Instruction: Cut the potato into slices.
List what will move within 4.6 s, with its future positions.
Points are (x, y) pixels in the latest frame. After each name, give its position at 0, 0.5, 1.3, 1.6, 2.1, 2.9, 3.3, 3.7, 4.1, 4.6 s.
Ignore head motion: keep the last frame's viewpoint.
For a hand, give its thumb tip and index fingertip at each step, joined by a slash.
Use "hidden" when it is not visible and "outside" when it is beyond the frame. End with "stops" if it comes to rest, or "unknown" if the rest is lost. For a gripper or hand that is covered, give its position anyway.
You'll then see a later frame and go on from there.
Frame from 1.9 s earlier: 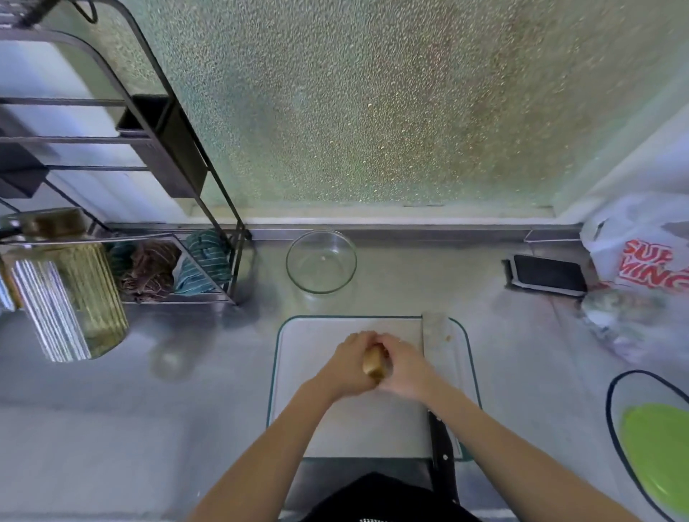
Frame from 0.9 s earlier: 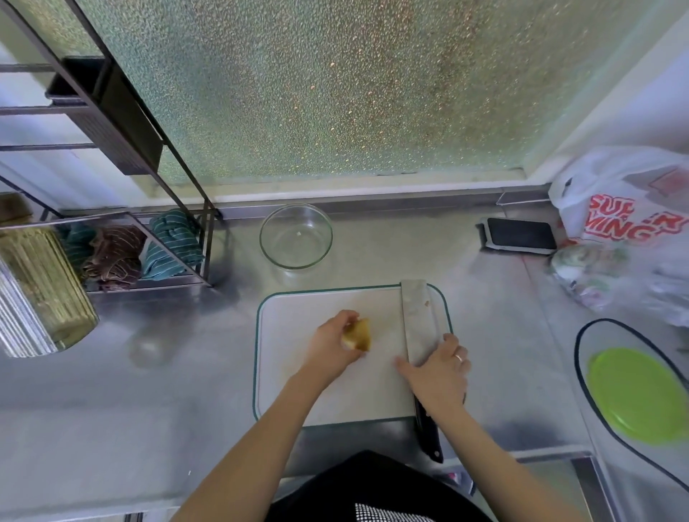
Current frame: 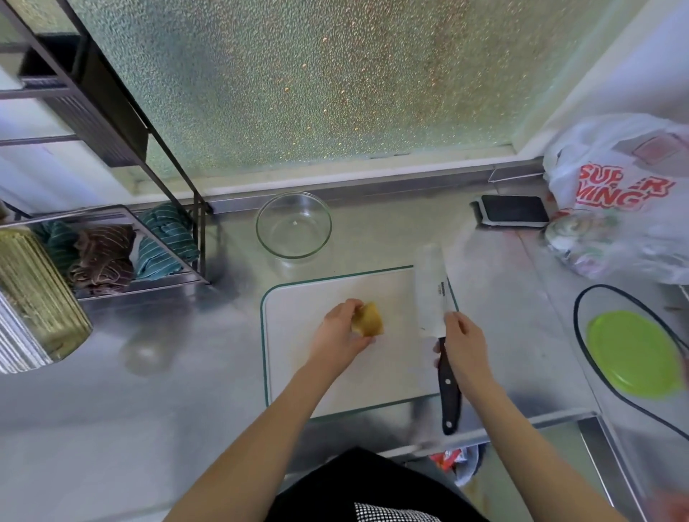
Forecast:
peeled yellow potato: (367, 319) (372, 326) (375, 329) (374, 328) (375, 328) (377, 326) (378, 328) (375, 327) (375, 327) (374, 321)
black-handled kitchen knife: (439, 329) (400, 331) (378, 339) (375, 337) (378, 337) (381, 335) (379, 337) (375, 338) stops
left hand: (374, 337)/(363, 305) (368, 349)/(362, 332) (376, 342)/(371, 336) (377, 341)/(371, 337) (377, 342)/(370, 339) (377, 339)/(373, 333) stops
right hand: (447, 317)/(438, 332) (398, 325)/(406, 350) (382, 348)/(388, 356) (385, 346)/(390, 357) (390, 342)/(391, 354) (387, 343)/(391, 350) (385, 344)/(391, 354) (383, 342)/(388, 352) (377, 347)/(387, 355) (375, 343)/(381, 347)

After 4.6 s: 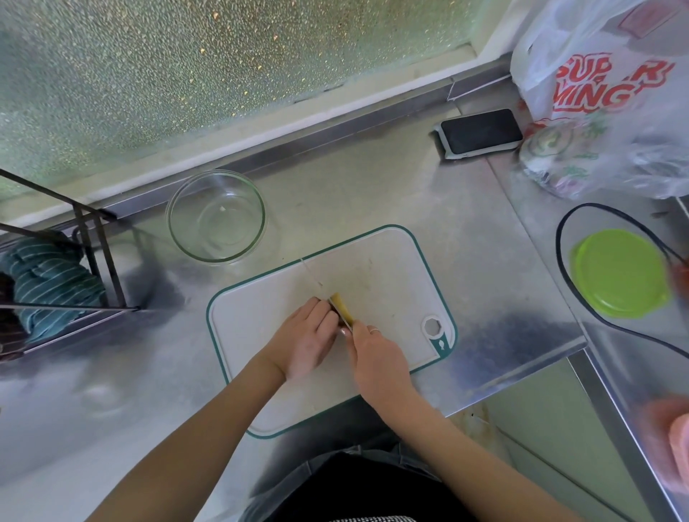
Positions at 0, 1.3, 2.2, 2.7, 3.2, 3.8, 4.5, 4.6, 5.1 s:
peeled yellow potato: (338, 310) (338, 311) (329, 322) (334, 319) stops
right hand: (343, 334)/(351, 335) (349, 316)/(360, 315) (349, 343)/(353, 332) (350, 347)/(354, 343) (354, 359)/(359, 347) (353, 345)/(360, 343) (351, 342)/(354, 336) (349, 341)/(353, 339) (341, 332)/(344, 318)

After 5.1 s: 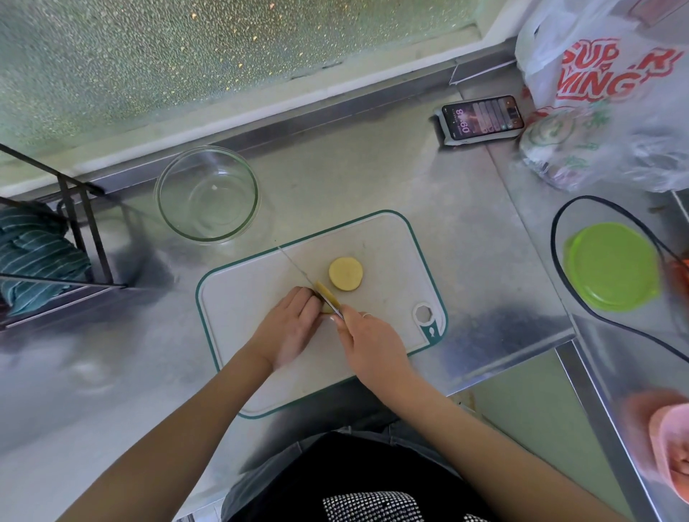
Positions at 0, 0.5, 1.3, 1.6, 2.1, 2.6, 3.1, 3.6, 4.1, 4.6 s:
peeled yellow potato: (324, 299) (319, 292) (316, 289) (314, 288) (312, 284) (299, 319) (299, 299) (295, 296) (299, 308) (297, 300)
black-handled kitchen knife: (332, 307) (324, 298) (328, 296) (326, 292) (339, 302) (353, 298) (383, 283) (336, 307) (340, 319) (333, 325)
left hand: (327, 306)/(319, 308) (318, 303)/(312, 303) (322, 304)/(304, 296) (317, 300)/(299, 292) (317, 294)/(306, 273) (319, 309)/(295, 278) (279, 248)/(289, 228) (295, 330)/(283, 292) (298, 303)/(296, 297) (294, 301)/(292, 281)
right hand: (332, 316)/(336, 302) (325, 303)/(329, 296) (327, 304)/(333, 304) (327, 300)/(334, 306) (347, 315)/(350, 318) (360, 306)/(369, 307) (392, 299)/(408, 303) (348, 319)/(357, 317) (341, 315)/(345, 329) (333, 316)/(341, 342)

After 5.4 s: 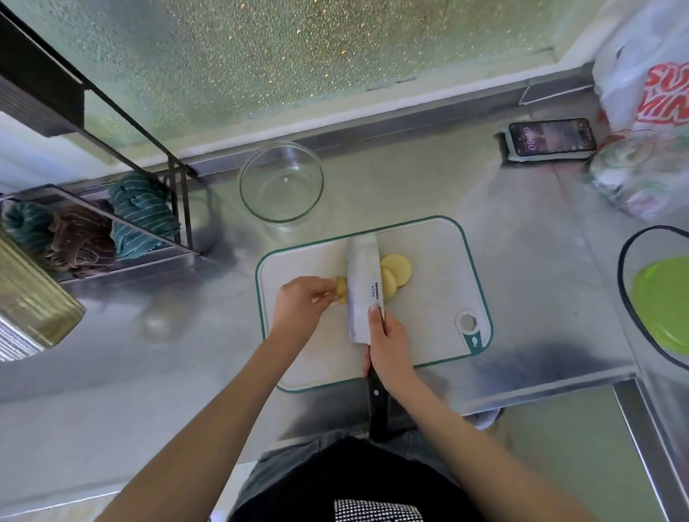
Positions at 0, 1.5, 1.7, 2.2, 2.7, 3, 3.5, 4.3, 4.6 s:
peeled yellow potato: (340, 290) (332, 295) (334, 294) (324, 287) (328, 287) (331, 287) (335, 288) hidden hidden
black-handled kitchen knife: (368, 317) (337, 304) (339, 302) (355, 310) (388, 314) (380, 317) (408, 315) (433, 293) (428, 298)
left hand: (333, 297)/(334, 284) (325, 304)/(322, 298) (327, 304)/(324, 298) (327, 286)/(320, 289) (340, 263)/(362, 266) (360, 274)/(375, 271) (350, 300)/(344, 287) (390, 296)/(383, 253) (394, 286)/(390, 249)
right hand: (373, 307)/(367, 341) (341, 314)/(349, 320) (342, 310)/(347, 313) (358, 313)/(363, 327) (386, 290)/(373, 315) (379, 294)/(366, 320) (405, 290)/(400, 314) (437, 278)/(438, 304) (430, 285)/(436, 311)

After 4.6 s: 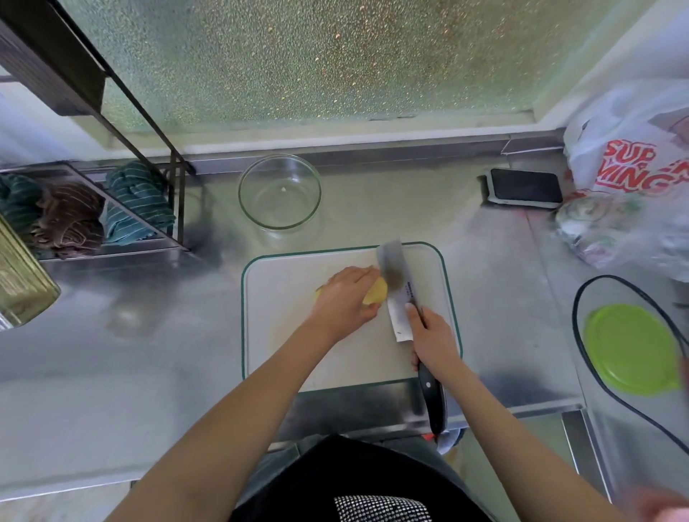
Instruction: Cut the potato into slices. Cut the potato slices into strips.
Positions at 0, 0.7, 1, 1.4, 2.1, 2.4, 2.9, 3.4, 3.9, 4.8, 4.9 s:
peeled yellow potato: hidden (350, 311) (341, 320) (327, 310) (303, 292) stops
black-handled kitchen knife: (406, 316) (420, 313) (424, 312) (405, 311) (399, 310) (392, 312) (374, 311) (369, 314) (370, 313) (365, 298) (370, 296)
round potato slice: (375, 292) (368, 287) (368, 287) (368, 287) (369, 294) (356, 307) (362, 307) (362, 304) (359, 304) (365, 299) (367, 298)
left hand: (375, 302)/(375, 267) (367, 315)/(356, 259) (350, 327)/(336, 293) (321, 303)/(314, 272) (376, 301)/(367, 270) (368, 322)/(350, 283) (362, 318)/(357, 309) (365, 312)/(355, 311) (362, 315)/(352, 313) (368, 313)/(360, 315) (370, 307)/(361, 314)
right hand: (409, 304)/(413, 330) (422, 301)/(423, 326) (427, 299)/(427, 325) (407, 298)/(408, 323) (401, 305)/(403, 330) (392, 313)/(395, 336) (379, 324)/(381, 330) (386, 318)/(381, 341) (381, 327)/(387, 335) (370, 307)/(372, 316) (374, 301)/(374, 306)

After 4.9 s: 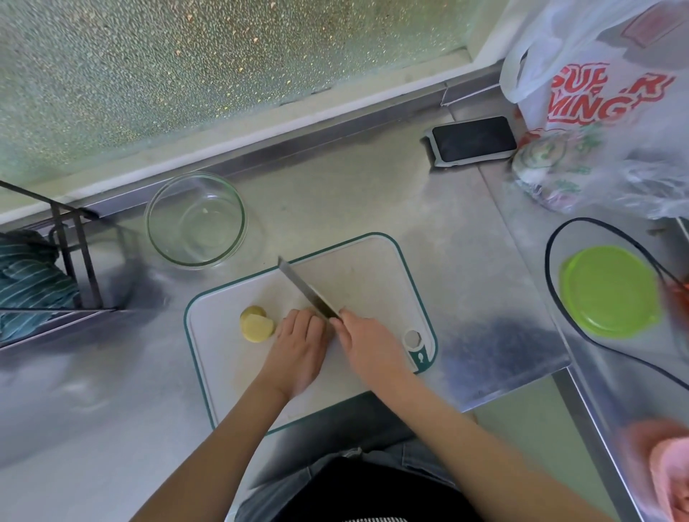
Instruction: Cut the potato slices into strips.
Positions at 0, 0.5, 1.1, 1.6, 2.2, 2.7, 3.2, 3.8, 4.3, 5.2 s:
black-handled kitchen knife: (326, 310) (327, 329) (319, 328) (323, 325) (314, 311) (315, 312) (316, 309) (342, 304) (318, 320) (312, 326)
round potato slice: (323, 315) (318, 324) (319, 321) (320, 320) (314, 309) (312, 309) (312, 311) (312, 320) (302, 325) (307, 315)
left hand: (328, 324)/(322, 332) (320, 336)/(314, 331) (319, 338)/(314, 335) (321, 337)/(317, 334) (317, 327)/(311, 322) (317, 333)/(310, 326) (315, 321)/(309, 321) (317, 322)/(303, 318) (305, 330)/(292, 327) (310, 337)/(314, 322)
right hand: (330, 318)/(335, 317) (334, 340)/(339, 334) (331, 342)/(338, 332) (329, 333)/(334, 330) (323, 324)/(334, 327) (321, 320)/(329, 318) (324, 317)/(332, 317) (349, 311)/(357, 310) (323, 326)/(335, 339) (322, 334)/(332, 343)

